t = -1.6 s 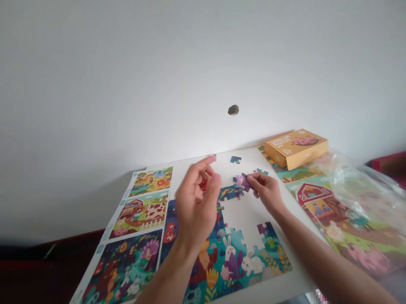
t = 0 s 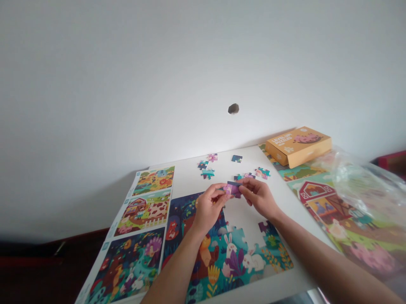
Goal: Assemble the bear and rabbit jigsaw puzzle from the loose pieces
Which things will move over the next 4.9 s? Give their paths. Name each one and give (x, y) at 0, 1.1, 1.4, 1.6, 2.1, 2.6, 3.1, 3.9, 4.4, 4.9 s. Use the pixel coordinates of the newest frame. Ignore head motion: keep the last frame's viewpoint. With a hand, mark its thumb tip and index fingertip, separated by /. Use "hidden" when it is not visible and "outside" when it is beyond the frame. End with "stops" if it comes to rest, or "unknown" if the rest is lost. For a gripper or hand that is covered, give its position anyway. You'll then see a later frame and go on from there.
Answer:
purple jigsaw piece: (233, 190) (249, 174) (241, 180) (239, 182) (261, 166) (229, 193) (220, 180) (218, 181) (219, 179) (232, 187)
pink jigsaw piece: (248, 176) (248, 176) (248, 176) (248, 176) (248, 176) (248, 176) (250, 179) (228, 209) (239, 188) (254, 180)
left hand: (229, 194)/(227, 187) (220, 194)/(225, 191) (228, 202)/(234, 193) (230, 204)/(236, 196) (230, 204)/(236, 195) (229, 199)/(230, 182) (216, 193)/(221, 181) (216, 197)/(220, 181) (216, 194)/(219, 180) (228, 196)/(228, 188)
right hand: (240, 186)/(237, 185) (252, 178)/(253, 185) (246, 182)/(249, 189) (245, 183)/(248, 190) (263, 169)/(262, 174) (236, 191)/(239, 196) (250, 182)/(250, 182) (231, 215)/(230, 209) (240, 191)/(241, 187) (244, 182)/(242, 178)

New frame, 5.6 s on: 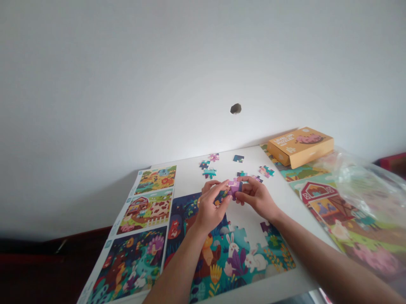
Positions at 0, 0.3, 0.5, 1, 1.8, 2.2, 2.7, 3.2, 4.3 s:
purple jigsaw piece: (235, 187) (234, 188) (235, 187) (235, 188) (234, 187) (233, 187) (233, 187) (232, 213) (231, 191)
left hand: (228, 196)/(229, 182) (228, 195)/(228, 187) (229, 195)/(229, 190) (230, 195)/(228, 191) (231, 196)/(229, 191) (231, 196)/(228, 192) (232, 196)/(232, 196) (220, 188)/(222, 193) (223, 192)/(226, 185)
right hand: (236, 194)/(236, 182) (236, 193)/(237, 182) (237, 192)/(238, 181) (237, 193)/(238, 182) (238, 191)/(238, 180) (238, 192)/(238, 181) (241, 186)/(239, 179) (237, 206)/(230, 207) (236, 194)/(234, 189)

